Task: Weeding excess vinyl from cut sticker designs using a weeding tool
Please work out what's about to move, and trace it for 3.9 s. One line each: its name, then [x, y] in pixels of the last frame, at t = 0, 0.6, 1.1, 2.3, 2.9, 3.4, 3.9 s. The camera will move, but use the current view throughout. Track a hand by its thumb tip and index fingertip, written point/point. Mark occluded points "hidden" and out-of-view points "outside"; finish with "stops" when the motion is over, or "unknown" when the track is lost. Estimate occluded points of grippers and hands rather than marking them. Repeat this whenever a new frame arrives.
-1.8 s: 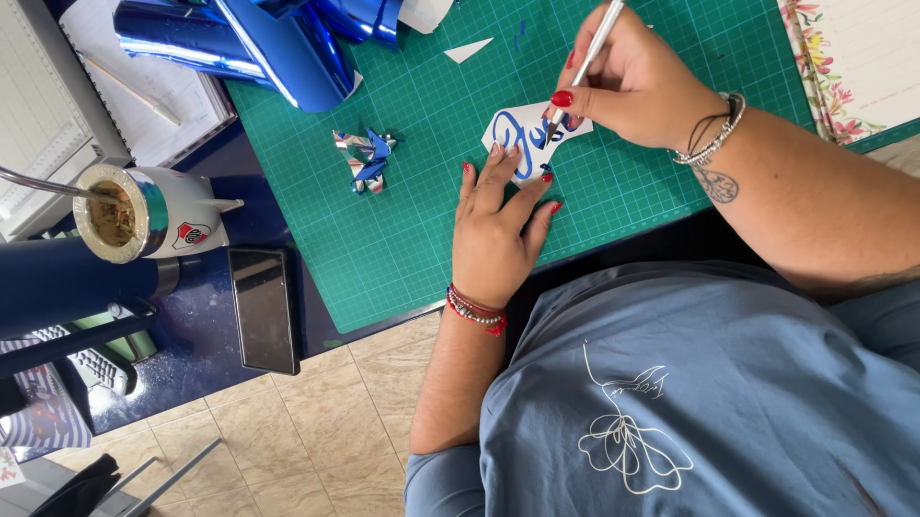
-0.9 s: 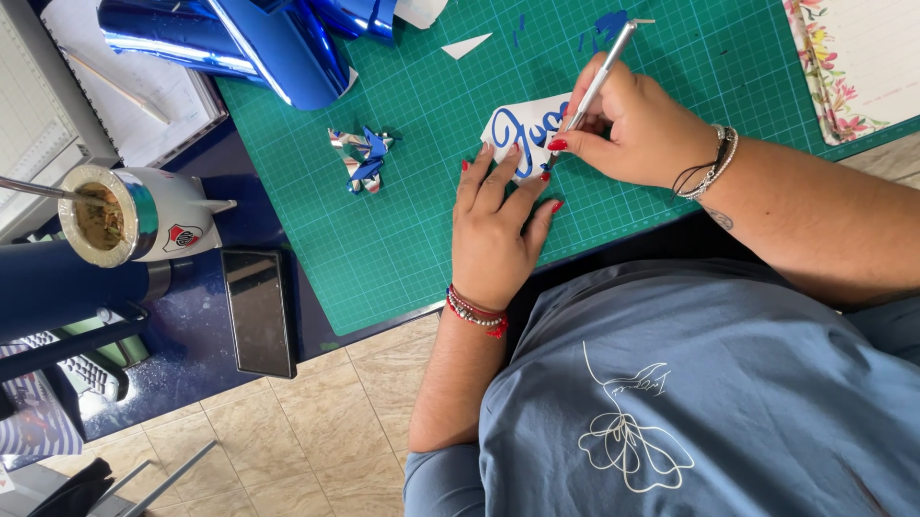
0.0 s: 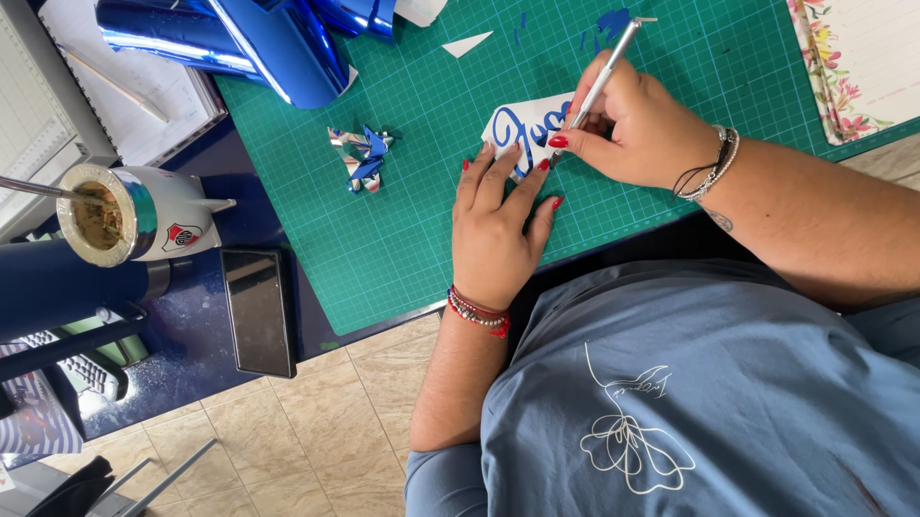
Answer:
silver craft knife: [598, 85] [596, 89] [594, 91] [597, 86] [616, 68] [616, 64] [620, 60]
left hand: [556, 199]/[542, 170] [556, 199]/[541, 170] [555, 198]/[540, 169] [555, 198]/[540, 172] [556, 199]/[541, 170] [555, 205]/[551, 184] [399, 185]/[402, 183]
right hand: [564, 140]/[577, 106] [562, 143]/[578, 107] [562, 142]/[580, 109] [557, 139]/[578, 106] [579, 108]/[601, 72] stops

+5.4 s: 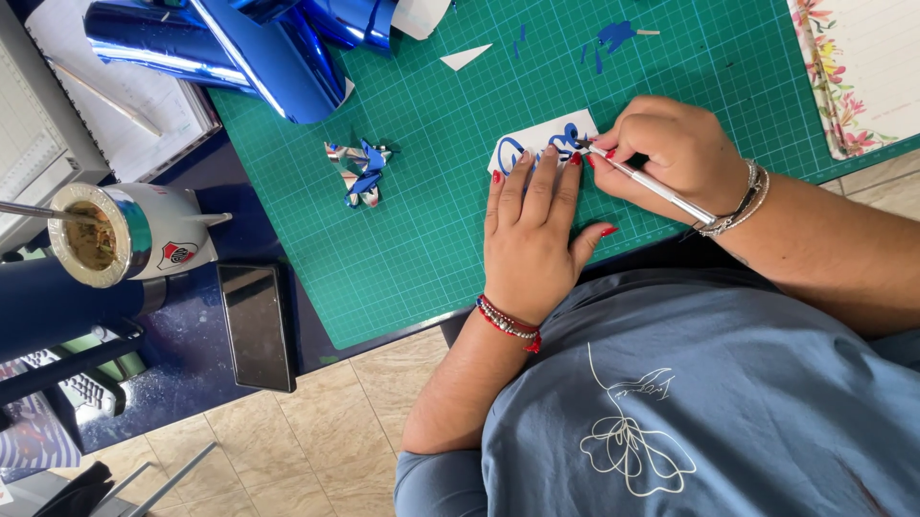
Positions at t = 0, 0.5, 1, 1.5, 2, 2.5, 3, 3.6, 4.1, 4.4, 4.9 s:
silver craft knife: [647, 182] [647, 182] [651, 150] [700, 97] [654, 73] [607, 99] [668, 45] outside [549, 11] [547, 16] [538, 19]
left hand: [617, 226]/[575, 162] [617, 228]/[576, 163] [615, 228]/[576, 163] [595, 219]/[570, 169] [581, 222]/[550, 176] [582, 220]/[547, 174] [581, 219]/[548, 175] [580, 222]/[538, 178] stops
right hand: [592, 157]/[619, 160] [594, 155]/[622, 163] [599, 115]/[626, 127] [633, 68]/[656, 77] [582, 118]/[600, 99] [550, 136]/[579, 119] [620, 53]/[652, 40] [652, 4]/outside [555, 12]/[541, 11] [559, 10]/[545, 11] outside/[543, 15]

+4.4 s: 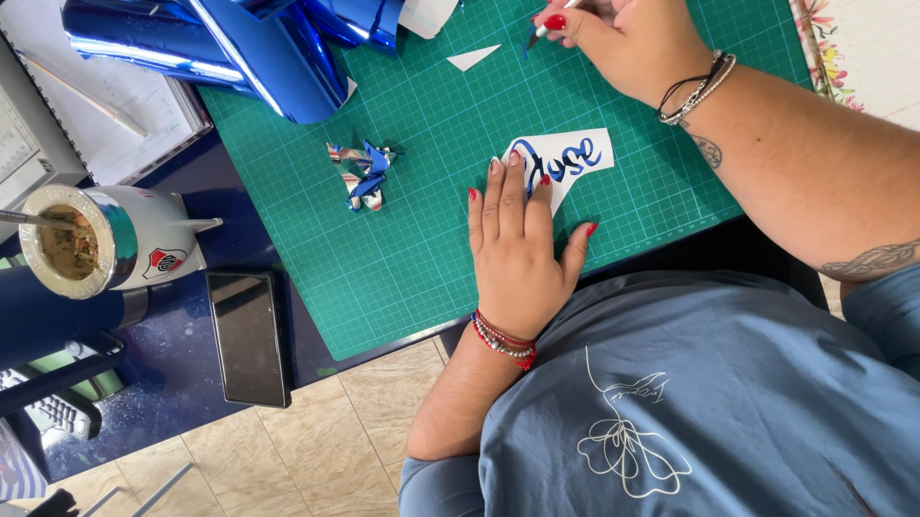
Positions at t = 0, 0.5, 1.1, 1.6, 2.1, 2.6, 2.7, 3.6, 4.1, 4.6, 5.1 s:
silver craft knife: [553, 19] [545, 22] [550, 28] [549, 25] [555, 35] [566, 77] [568, 80] [612, 87] stops
thin blue vinyl sliver: [525, 52] [525, 54] [525, 64] [524, 69] [528, 83] hidden hidden hidden hidden hidden hidden
left hand: [592, 222]/[547, 185] [590, 224]/[546, 188] [591, 226]/[547, 185] [591, 225]/[548, 187] [589, 226]/[546, 186] [590, 226]/[545, 189] [590, 227]/[545, 190] [590, 224]/[543, 184] [591, 225]/[541, 177] [593, 223]/[534, 165] [592, 221]/[546, 170]
right hand: [567, 13]/[552, 14] outside/[550, 19] [550, 17]/[551, 18] [547, 19]/[546, 22] [549, 29]/[552, 35] [552, 120]/[560, 78] [551, 122]/[562, 78] [565, 136]/[591, 98] stops

